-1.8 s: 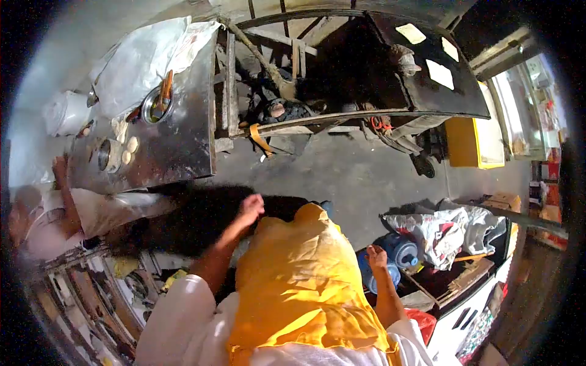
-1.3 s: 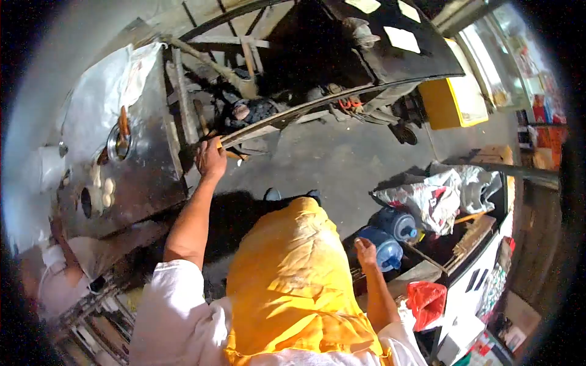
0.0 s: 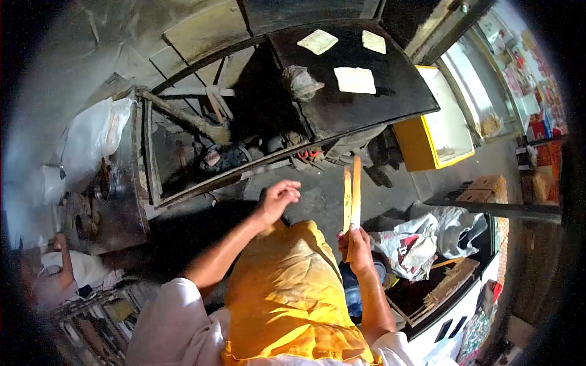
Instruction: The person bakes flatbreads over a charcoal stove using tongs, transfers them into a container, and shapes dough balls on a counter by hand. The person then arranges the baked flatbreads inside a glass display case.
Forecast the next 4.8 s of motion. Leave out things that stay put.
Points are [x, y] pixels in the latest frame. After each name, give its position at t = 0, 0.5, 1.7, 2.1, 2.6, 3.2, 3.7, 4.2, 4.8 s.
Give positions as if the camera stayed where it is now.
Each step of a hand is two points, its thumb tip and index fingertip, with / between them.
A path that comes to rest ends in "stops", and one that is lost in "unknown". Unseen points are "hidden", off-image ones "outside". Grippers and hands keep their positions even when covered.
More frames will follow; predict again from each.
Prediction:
wooden tongs: [352, 201] [331, 138] [337, 140] [366, 135] [386, 120] [349, 100] [405, 112] [458, 93] [375, 50]
black metal griddle plate: [353, 78] [353, 78] [292, 84] [256, 93] [246, 101] stops
crumpled grey rag: [301, 83] [301, 83] [233, 100] [183, 125] hidden hidden hidden hidden hidden
pale square flatbread: [354, 80] [354, 80] [292, 92] [233, 119] [212, 124] stops
pale square flatbread: [374, 41] [374, 41] [326, 45] [274, 59] [254, 65] stops
pale square flatbread: [317, 41] [317, 41] [262, 54] [212, 76] [193, 83] stops
browned square flatbread: hidden hidden hidden [330, 87] [330, 87] [324, 85] [386, 75] [472, 69] [472, 69]
left hand: [295, 193]/[299, 187] [294, 99]/[296, 95] [244, 100]/[239, 101] [191, 122]/[186, 124] [208, 211]/[207, 212] [266, 242]/[268, 242] [279, 207]/[280, 208] [330, 202]/[329, 207] [312, 224]/[314, 223]
right hand: [352, 226]/[345, 232] [326, 149]/[325, 153] [315, 136]/[329, 141] [354, 139]/[360, 143] [403, 127]/[410, 114] [367, 98]/[366, 94] [419, 113]/[414, 122] [466, 94]/[460, 98] [375, 41]/[372, 38]

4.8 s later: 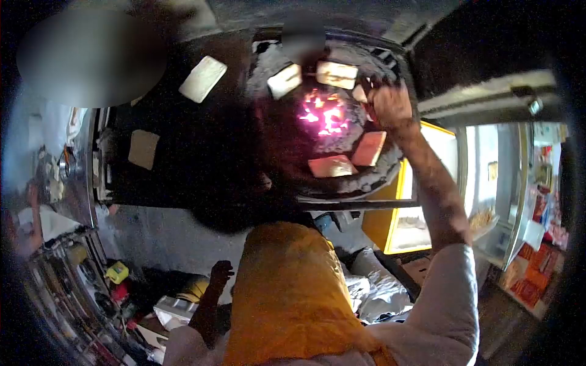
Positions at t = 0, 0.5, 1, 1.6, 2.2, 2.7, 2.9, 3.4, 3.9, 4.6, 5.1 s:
wooden tongs: [371, 99] [303, 79] [453, 188] [429, 208] [401, 127] [359, 76] [387, 92] [385, 102] [419, 148] [465, 217] [416, 181]
browned square flatbread: [285, 81] [299, 88] [421, 159] [493, 159] stops
browned square flatbread: [336, 75] [336, 75] [336, 75] [336, 75] [336, 75] [334, 77] [352, 86] [352, 86] [396, 109] [470, 188] [419, 164]
browned square flatbread: [363, 92] [363, 92] [363, 92] [363, 92] [363, 92] [363, 92] [363, 92] [372, 102] [406, 121] [470, 185] [412, 156]
left hand: [223, 263]/[227, 262] [226, 274]/[228, 272] [236, 247]/[241, 248] [247, 255]/[247, 252] [233, 255]/[236, 255] [228, 266]/[229, 270] [235, 260]/[236, 264] [230, 263]/[232, 265] [233, 247]/[240, 250] [253, 264]/[252, 264] [239, 282]/[240, 282]
right hand: [368, 96]/[367, 87] [324, 72]/[321, 68] [461, 211]/[470, 195] [425, 234]/[442, 221] [410, 147]/[426, 146] [374, 87]/[379, 79] [404, 103]/[413, 98] [396, 119]/[407, 110] [428, 177]/[438, 164] [465, 235]/[470, 234] [415, 195]/[420, 195]

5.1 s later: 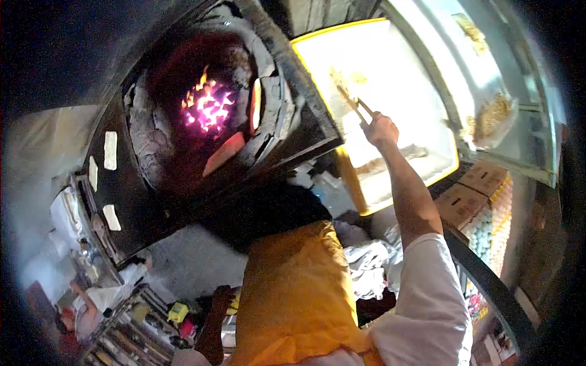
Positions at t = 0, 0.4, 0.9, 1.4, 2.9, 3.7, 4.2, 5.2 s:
wooden tongs: [355, 104] [347, 107] [247, 155] [208, 128] [321, 66] [436, 48] [470, 57] [467, 67]
browned square flatbread: [469, 29] [469, 29] [469, 29] [469, 29] [469, 29] [469, 29] [470, 27] [436, 22]
browned square flatbread: [337, 78] hidden hidden hidden hidden [316, 83] stops
browned square flatbread: [223, 154] [223, 154] [223, 154] [198, 139] [305, 39] [427, 30] stops
browned square flatbread: [255, 104] [255, 104] [255, 104] [255, 104] [309, 15] [437, 23] stops
left hand: [226, 291]/[230, 290] [225, 297]/[227, 295] [219, 274]/[221, 270] [227, 278]/[231, 276] [227, 262]/[230, 260] [286, 286]/[290, 288] [306, 283]/[305, 289] [306, 287]/[309, 293]
right hand: [362, 124]/[375, 120] [348, 125]/[363, 120] [289, 175]/[290, 156] [228, 119]/[209, 109] [352, 125]/[364, 107] [441, 41]/[428, 45] [472, 53]/[463, 56] [473, 71]/[460, 73]

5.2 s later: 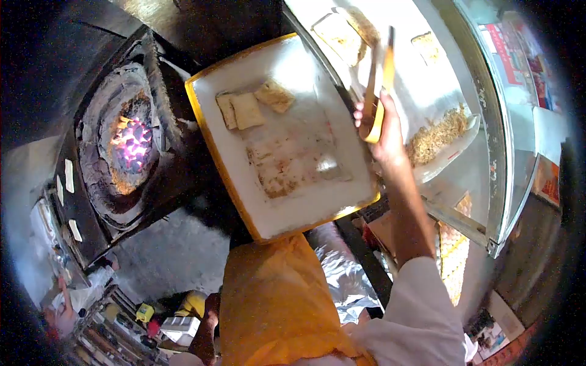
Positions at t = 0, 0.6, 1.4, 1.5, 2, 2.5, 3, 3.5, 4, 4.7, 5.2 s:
wooden tongs: [377, 87] [409, 69] [300, 112] [264, 150] [243, 150] [261, 155] [305, 203] [371, 118] [369, 71] [377, 98] [266, 189]
browned square flatbread: [427, 48] [425, 42] [369, 10] stops
browned square flatbread: [246, 111] [246, 111] [246, 111] [246, 111] [242, 117] [249, 125] [268, 158] [290, 124] [313, 89] [341, 26] [341, 26]
browned square flatbread: [226, 111] [226, 111] [226, 111] [226, 111] [226, 111] [237, 127] [252, 144] [279, 110] [304, 79] [330, 22] [330, 22]
left hand: [218, 301]/[220, 307] [218, 309]/[220, 313] [215, 304]/[218, 306] [215, 303]/[217, 305] [212, 315]/[214, 316] [212, 290]/[211, 287] [247, 167]/[245, 141] [261, 109]/[274, 104] [295, 76]/[305, 73] [323, 85]/[327, 89] [228, 248]/[228, 256]
right hand: [385, 92]/[368, 96] [408, 67]/[403, 73] [305, 151]/[306, 144] [275, 177]/[279, 182] [251, 151]/[245, 163] [264, 164]/[264, 169] [318, 247]/[324, 223] [373, 155]/[394, 136] [378, 102]/[394, 82] [377, 132]/[383, 130] [276, 220]/[285, 211]

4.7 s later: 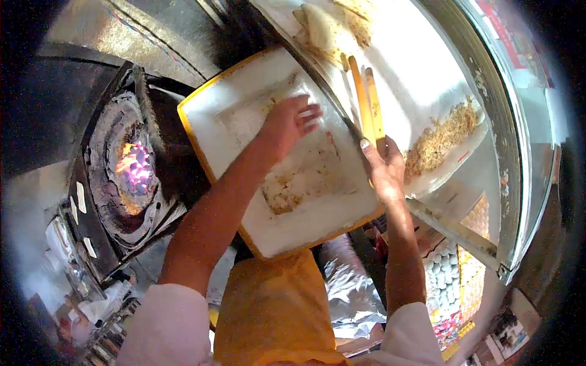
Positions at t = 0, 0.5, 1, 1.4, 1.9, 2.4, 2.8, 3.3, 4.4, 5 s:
wooden tongs: [366, 102] [260, 210] [189, 258] [159, 267] [148, 289] [107, 272] [102, 272] [88, 266] [135, 137] [105, 222]
pale square flatbread: [89, 247] [89, 247] [89, 247] [89, 247] [89, 247] [93, 242] [90, 248] [88, 256] [144, 128] [145, 123]
left hand: [303, 97]/[310, 99] [229, 267]/[230, 275] [167, 270]/[170, 275] [174, 287]/[177, 291] [135, 288]/[138, 288] [95, 251]/[90, 247] [93, 261]/[87, 254] [102, 271]/[101, 268] [169, 312]/[171, 308] [146, 299]/[148, 296]
right hand: [368, 142]/[377, 138] [269, 241]/[281, 231] [194, 298]/[198, 284] [171, 298]/[178, 283] [163, 311]/[163, 303] [113, 291]/[116, 283] [103, 285]/[109, 279] [95, 281]/[87, 274] [140, 146]/[141, 134] [101, 226]/[107, 218]

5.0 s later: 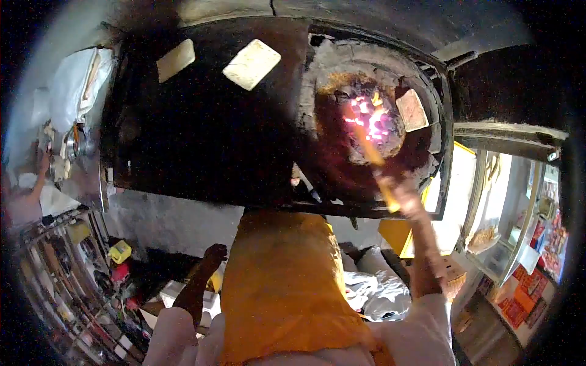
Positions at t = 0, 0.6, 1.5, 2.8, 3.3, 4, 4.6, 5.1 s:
wooden tongs: [377, 165] [263, 107] [413, 98] [169, 96] [239, 159] [436, 178] [480, 200] [341, 296]
pale square flatbread: [252, 64] [258, 66] [385, 89] [383, 82] stops
pale square flatbread: [176, 59] [176, 59] [176, 59] [177, 58] [240, 116] [412, 155] stops
left hand: [222, 251]/[224, 248] [190, 238]/[193, 240] [225, 271]/[228, 275] [173, 249]/[175, 245] [181, 226]/[185, 227] [222, 251]/[227, 251] [141, 207]/[146, 205] [125, 121]/[125, 123]
right hand: [390, 171]/[385, 166] [271, 124]/[272, 126] [428, 109]/[426, 97] [168, 104]/[173, 110] [249, 186]/[253, 181] [442, 186]/[441, 191] [464, 215]/[467, 206] [343, 316]/[346, 312]

